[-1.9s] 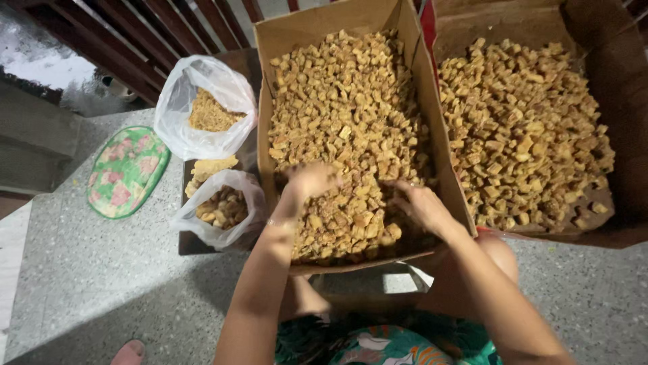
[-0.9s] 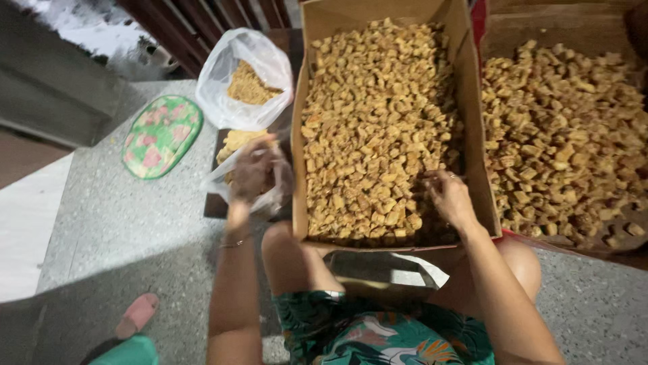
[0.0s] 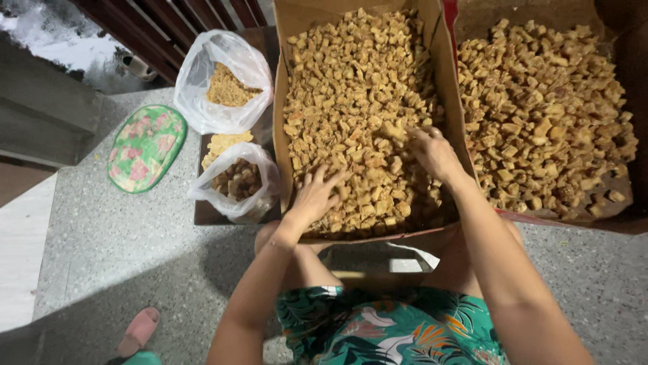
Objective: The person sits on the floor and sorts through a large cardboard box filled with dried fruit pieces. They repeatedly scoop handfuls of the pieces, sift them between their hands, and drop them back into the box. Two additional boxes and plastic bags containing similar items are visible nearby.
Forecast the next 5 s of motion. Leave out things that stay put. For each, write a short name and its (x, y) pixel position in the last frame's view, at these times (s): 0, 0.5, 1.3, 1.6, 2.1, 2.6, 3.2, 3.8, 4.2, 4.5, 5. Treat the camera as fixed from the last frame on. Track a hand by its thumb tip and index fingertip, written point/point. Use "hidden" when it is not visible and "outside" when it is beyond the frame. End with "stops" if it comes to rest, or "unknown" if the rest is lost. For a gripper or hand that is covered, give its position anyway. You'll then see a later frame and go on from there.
handful of golden dried pieces: hidden hidden hidden hidden hidden hidden hidden hidden (360, 196) (378, 138) (386, 153)
left hand: (338, 198)/(346, 173) (337, 200)/(344, 183) (210, 147)/(207, 144) (216, 147)/(212, 149) (361, 146)/(355, 144) (344, 151)/(347, 149) (372, 212)/(357, 171) (338, 229)/(347, 187) (343, 209)/(343, 191) (348, 132)/(351, 120) (386, 128)/(390, 116)
right hand: (414, 150)/(406, 134) (393, 197)/(383, 192) (394, 134)/(396, 129) (410, 145)/(410, 135) (377, 157)/(389, 128) (380, 159)/(391, 132) (361, 193)/(360, 156) (391, 213)/(381, 179) (385, 192)/(370, 177) (416, 122)/(393, 113) (409, 128)/(376, 126)

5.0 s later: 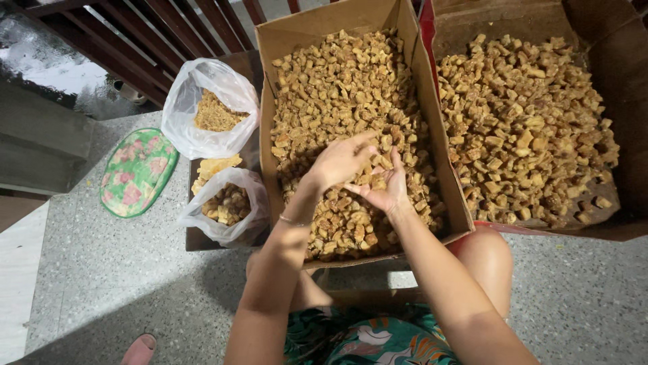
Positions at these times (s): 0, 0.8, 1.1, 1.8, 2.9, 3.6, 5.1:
handful of golden dried pieces: (375, 172) (373, 171) (376, 171) (375, 166) (377, 166) (462, 124) hidden
left hand: (372, 151)/(375, 137) (369, 141)/(376, 141) (356, 144)/(366, 137) (364, 140)/(366, 128) (350, 152)/(354, 152) (361, 209)/(342, 170) (337, 166)/(337, 138)
right hand: (396, 147)/(364, 146) (400, 150)/(366, 149) (400, 147)/(370, 140) (407, 149)/(372, 142) (410, 149)/(377, 139) (477, 100)/(466, 100) (391, 148)/(363, 142)

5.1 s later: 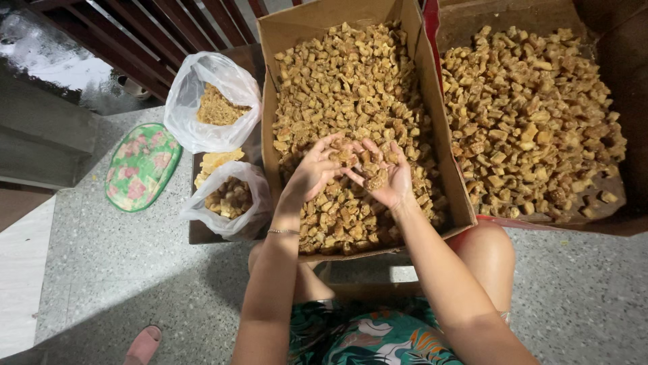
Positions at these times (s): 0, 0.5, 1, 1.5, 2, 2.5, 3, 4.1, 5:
handful of golden dried pieces: (364, 165) (363, 168) (374, 170) (381, 167) (385, 166) hidden hidden hidden hidden
handful of golden dried pieces: hidden hidden hidden hidden hidden hidden hidden (367, 170) (380, 162)
left hand: (339, 162)/(340, 134) (350, 158)/(353, 141) (355, 150)/(357, 134) (363, 162)/(371, 145) (348, 146)/(346, 126) (373, 178)/(350, 146) (365, 243)/(357, 200) (361, 145)/(364, 122) (362, 222)/(356, 202)
right hand: (394, 143)/(365, 138) (372, 148)/(357, 151) (382, 146)/(373, 145) (400, 145)/(373, 136) (400, 138)/(385, 136) (547, 70)/(588, 70) (390, 139)/(387, 135) (394, 144)/(359, 141) (397, 144)/(384, 136)

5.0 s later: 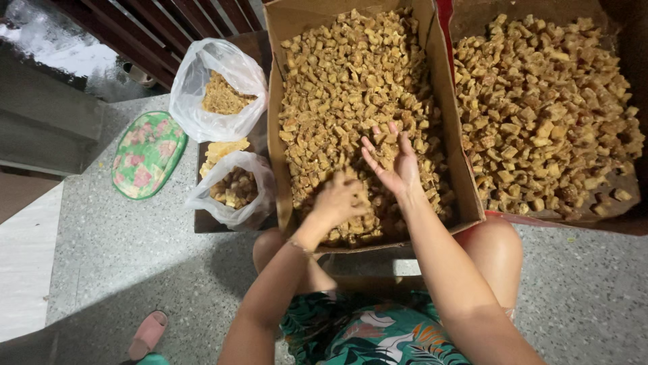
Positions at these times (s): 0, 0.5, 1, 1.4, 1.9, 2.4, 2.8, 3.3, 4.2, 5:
left hand: (366, 212)/(360, 192) (355, 153)/(361, 155) (375, 126)/(377, 114) (348, 127)/(347, 118) (397, 188)/(392, 155) (384, 222)/(378, 208) (375, 237)/(360, 203) (376, 238)/(370, 204) (361, 133)/(371, 111) (359, 139)/(374, 135)
right hand: (404, 134)/(391, 125) (401, 131)/(375, 130) (402, 135)/(377, 127) (403, 129)/(382, 126) (563, 74)/(580, 73) (449, 105)/(457, 90) (394, 126)/(393, 117) (391, 137)/(388, 132) (406, 129)/(370, 130) (405, 132)/(374, 126)

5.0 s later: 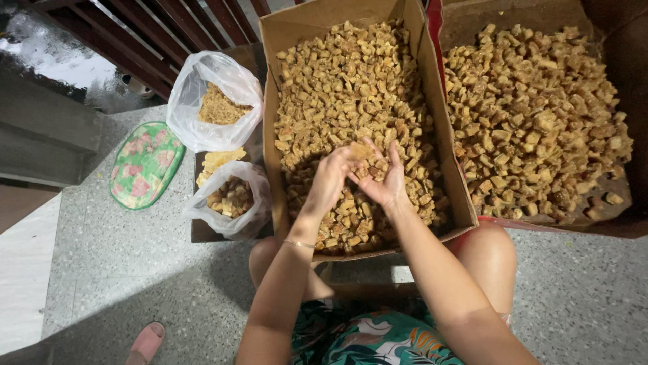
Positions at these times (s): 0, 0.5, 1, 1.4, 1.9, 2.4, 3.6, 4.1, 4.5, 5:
handful of golden dried pieces: (369, 162) (368, 164) (370, 165) (368, 166) (369, 168) (458, 122) hidden hidden hidden hidden
handful of golden dried pieces: hidden hidden hidden hidden hidden hidden (328, 202) (371, 166) (379, 165) (375, 162)
left hand: (350, 150)/(365, 147) (351, 147)/(355, 142) (363, 147)/(351, 125) (351, 148)/(351, 137) (364, 151)/(361, 146) (361, 173)/(352, 153) (339, 188)/(338, 178) (363, 127)/(366, 136) (376, 156)/(380, 143) (361, 146)/(368, 145)
right hand: (395, 143)/(366, 138) (396, 142)/(364, 138) (394, 141)/(365, 144) (380, 143)/(360, 139) (384, 142)/(362, 142) (484, 91)/(469, 101) (383, 146)/(371, 145) (395, 141)/(364, 144) (397, 142)/(364, 136) (394, 140)/(371, 142)

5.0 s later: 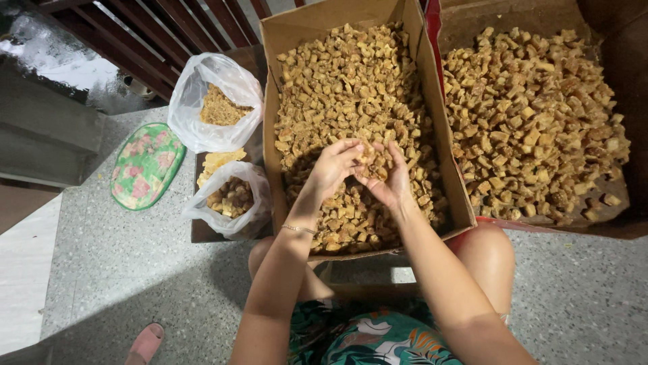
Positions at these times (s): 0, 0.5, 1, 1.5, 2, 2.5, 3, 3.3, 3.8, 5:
handful of golden dried pieces: (374, 162) (366, 168) (370, 165) (369, 163) (371, 163) (374, 163) (503, 106) hidden hidden hidden
left hand: (360, 147)/(366, 146) (358, 154)/(360, 149) (354, 145)/(360, 140) (352, 146)/(353, 134) (352, 156)/(360, 142) (364, 164)/(363, 150) (346, 157)/(340, 141) (414, 165)/(408, 128) (381, 217)/(375, 184) (359, 143)/(366, 126)
right hand: (393, 140)/(370, 143) (369, 152)/(364, 153) (378, 148)/(367, 151) (390, 150)/(367, 137) (393, 144)/(370, 135) (391, 145)/(370, 136) (534, 79)/(513, 90) (556, 72)/(566, 74) (421, 122)/(417, 122) (397, 145)/(366, 142)

